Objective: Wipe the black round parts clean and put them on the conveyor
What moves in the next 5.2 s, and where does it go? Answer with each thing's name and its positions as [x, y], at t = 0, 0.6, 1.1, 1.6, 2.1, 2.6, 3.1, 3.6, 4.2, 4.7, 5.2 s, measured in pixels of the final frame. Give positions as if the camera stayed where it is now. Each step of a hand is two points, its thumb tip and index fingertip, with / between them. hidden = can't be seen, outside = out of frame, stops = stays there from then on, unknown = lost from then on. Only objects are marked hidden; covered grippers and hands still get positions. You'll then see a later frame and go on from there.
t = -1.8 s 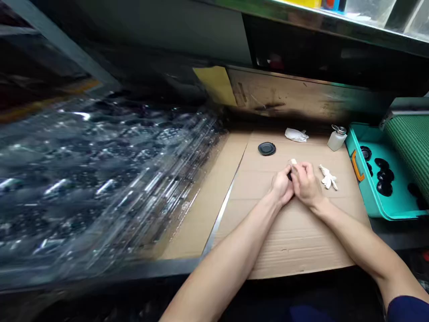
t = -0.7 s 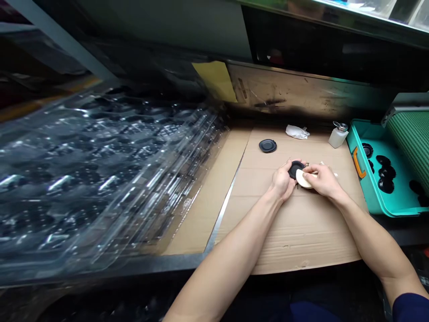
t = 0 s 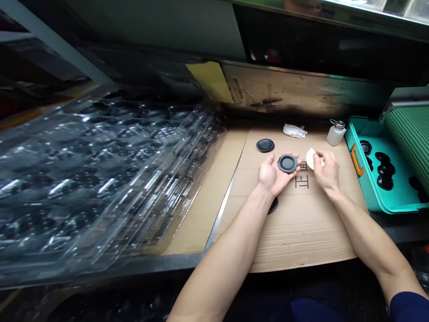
black round part: [287, 163] [275, 155] [295, 173] [298, 178] [299, 177] [299, 176] [298, 176] [292, 169] [284, 165] [298, 168] [287, 183]
cream half-round sponge: [310, 158] [307, 186] stops
small white cloth: [327, 171] [319, 165] [311, 170] hidden hidden hidden [308, 172] [316, 165] [322, 166] [322, 167] hidden
left hand: [276, 155]/[290, 152] [261, 148]/[285, 147] [291, 151]/[304, 163] [298, 156]/[302, 181] [300, 157]/[301, 179] [299, 156]/[301, 178] [293, 155]/[304, 171] [285, 162]/[303, 165] [274, 147]/[292, 152] [309, 161]/[287, 141] [300, 184]/[279, 162]
right hand: [315, 156]/[313, 154] [316, 164]/[318, 161] [306, 165]/[304, 165] [302, 171]/[300, 173] [303, 170]/[302, 174] [303, 170]/[301, 172] [306, 168]/[304, 169] [313, 162]/[312, 163] [320, 163]/[318, 162] stops

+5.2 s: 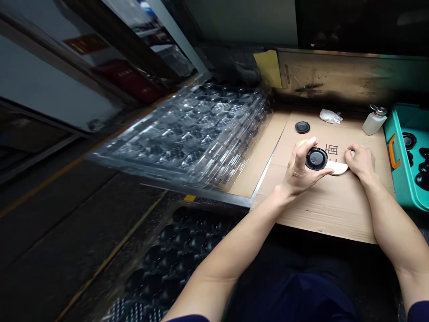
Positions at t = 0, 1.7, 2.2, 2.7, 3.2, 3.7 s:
black round part: [316, 158] [302, 128] [298, 124] [303, 137] [303, 127] [297, 126]
left hand: [328, 160]/[312, 139] [307, 137]/[302, 123] [305, 113]/[301, 114] [292, 117]/[312, 130] [305, 135]/[305, 119] [300, 135]/[299, 121]

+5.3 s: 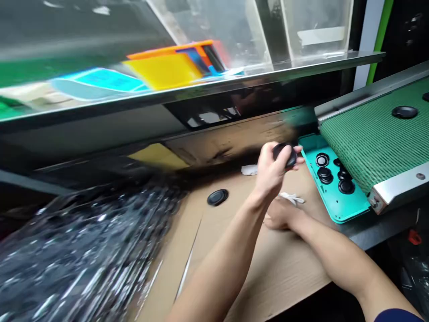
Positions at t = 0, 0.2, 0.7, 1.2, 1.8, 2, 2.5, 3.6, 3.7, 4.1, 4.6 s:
black round part: [285, 156] [235, 200] [244, 201] [242, 202] [249, 204] [250, 213] [247, 209] [247, 206] [242, 204] [231, 205] [224, 202]
cream half-round sponge: hidden hidden [233, 209] [233, 202] [248, 197] [241, 208] [239, 203] [246, 193] [249, 195] [237, 220] [250, 221]
small white cloth: [292, 199] [292, 199] [292, 199] [292, 199] [292, 199] [292, 199] [292, 199] [292, 199] [292, 199] [292, 199] [277, 191]
left hand: [294, 144]/[284, 146] [221, 186]/[240, 186] [237, 197]/[249, 186] [238, 196]/[246, 189] [243, 197]/[253, 191] [245, 196]/[256, 191] [241, 199]/[250, 194] [236, 198]/[246, 195] [229, 198]/[241, 194] [221, 203]/[230, 193] [206, 198]/[227, 196]
right hand: [263, 217]/[260, 207] [261, 206]/[260, 197] [241, 211]/[243, 201] [245, 207]/[246, 197] [253, 205]/[262, 187] [251, 203]/[258, 192] [248, 203]/[256, 193] [256, 192]/[265, 183] [259, 191]/[268, 183] [255, 204]/[261, 202] [280, 190]/[285, 188]

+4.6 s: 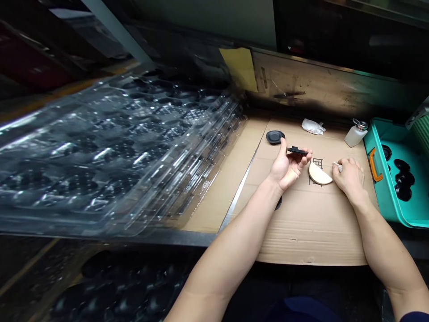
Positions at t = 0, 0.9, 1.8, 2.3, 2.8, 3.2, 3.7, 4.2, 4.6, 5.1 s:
black round part: [297, 151] [315, 178] [318, 182] [316, 183] [321, 169] [318, 168] [309, 168] [304, 165] [261, 194] [270, 199]
small white cloth: [339, 166] [322, 170] [326, 172] [327, 176] [346, 164] [342, 165] stops
left hand: [283, 139]/[305, 147] [319, 154]/[320, 184] [324, 160]/[322, 187] [322, 157]/[323, 182] [327, 161]/[313, 149] [331, 166]/[313, 145] [303, 158]/[321, 163] [296, 149]/[315, 158] [280, 198]/[268, 183] [283, 205]/[269, 184]
right hand: [337, 166]/[338, 166] [321, 172]/[320, 177] [324, 175]/[326, 181] [325, 175]/[326, 179] [338, 161]/[337, 165] [336, 161]/[336, 166] [335, 162]/[334, 166] stops

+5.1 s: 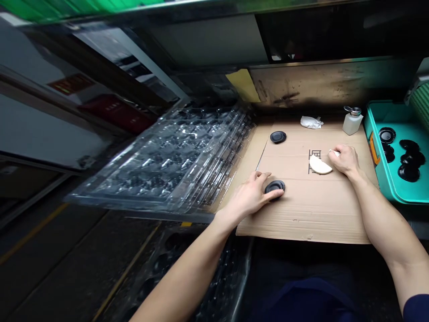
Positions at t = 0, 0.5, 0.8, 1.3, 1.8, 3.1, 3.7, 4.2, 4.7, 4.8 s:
black round part: [274, 188] [271, 165] [274, 171] [271, 171] stops
black round part: hidden hidden hidden outside [416, 108] [306, 152] [308, 152] [307, 153] [297, 147] [294, 146]
cream half-round sponge: [320, 165] [320, 165] [320, 165] [320, 165] [320, 165] [304, 147] [310, 141] [302, 144] [308, 149] [301, 157]
left hand: [283, 191]/[273, 176] [278, 174]/[277, 155] [281, 180]/[279, 158] outside outside [303, 144]/[313, 140] [304, 144]/[313, 142] [304, 144]/[312, 142] [291, 135]/[297, 135] [284, 131]/[294, 135]

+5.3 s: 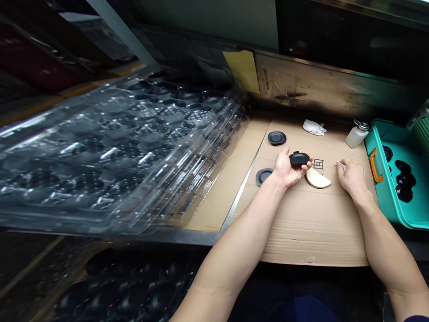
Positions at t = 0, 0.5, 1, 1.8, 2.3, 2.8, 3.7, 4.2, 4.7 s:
black round part: [299, 158] [303, 161] [315, 172] [319, 178] [320, 182] [309, 165] [313, 168] [321, 180] [319, 177]
small white cloth: [341, 165] [337, 164] [329, 168] [327, 172] [331, 169] [335, 167] [330, 164] [329, 173] [339, 167]
left hand: [290, 146]/[307, 150] [302, 149]/[316, 150] [311, 146]/[324, 170] [322, 159]/[322, 181] [325, 160]/[322, 184] [300, 152]/[321, 161] [301, 148]/[326, 165] [319, 154]/[329, 180] [317, 149]/[331, 177]
right hand: [340, 165]/[338, 166] [335, 162]/[334, 163] [325, 165]/[323, 165] [324, 170]/[323, 175] [324, 172]/[324, 177] [333, 165]/[332, 167] [329, 161]/[328, 164] [325, 172]/[324, 174] [328, 163]/[325, 166]

